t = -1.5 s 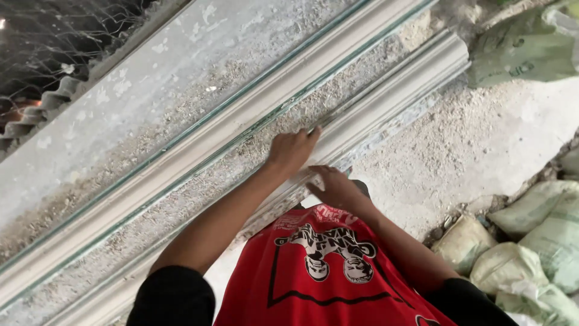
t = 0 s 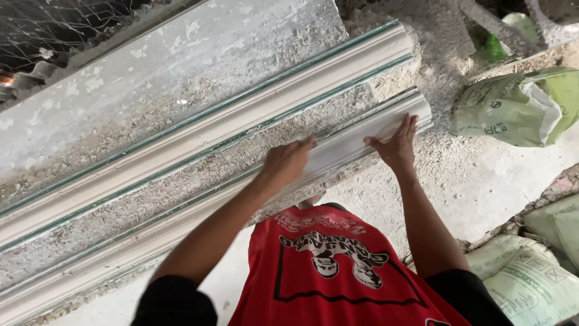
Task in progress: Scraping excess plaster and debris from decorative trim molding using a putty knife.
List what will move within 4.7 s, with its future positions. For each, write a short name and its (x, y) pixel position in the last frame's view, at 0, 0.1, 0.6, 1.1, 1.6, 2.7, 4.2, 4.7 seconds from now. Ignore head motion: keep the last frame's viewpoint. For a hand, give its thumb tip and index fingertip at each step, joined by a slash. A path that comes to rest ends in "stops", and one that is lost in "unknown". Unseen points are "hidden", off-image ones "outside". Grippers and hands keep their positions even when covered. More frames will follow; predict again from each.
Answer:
metal putty knife: (318, 139) (292, 153) (304, 156) (260, 172) (293, 158) (289, 161) (316, 147) (343, 135)
left hand: (301, 151)/(311, 138) (264, 169)/(278, 155) (301, 172)/(301, 170) (246, 182)/(250, 173) (281, 166)/(283, 160) (275, 171)/(278, 163) (302, 157)/(300, 154) (322, 150)/(323, 146)
right hand: (363, 143)/(412, 114) (365, 142)/(415, 114) (369, 150)/(422, 127) (364, 158)/(415, 136) (365, 156)/(418, 133) (360, 165)/(412, 142) (355, 162)/(407, 138) (354, 161)/(405, 138)

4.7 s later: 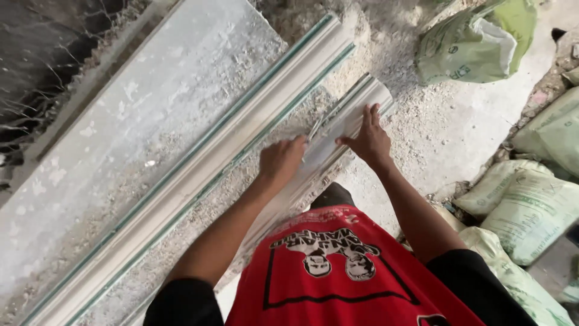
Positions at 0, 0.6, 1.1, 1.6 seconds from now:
metal putty knife: (314, 130) (347, 110) (367, 89) (372, 70)
left hand: (302, 153)/(302, 149) (336, 128)/(335, 126) (356, 106)/(353, 108) (365, 87)/(364, 88)
right hand: (336, 148)/(370, 107) (370, 127)/(387, 102) (375, 112)/(387, 97) (371, 110)/(384, 96)

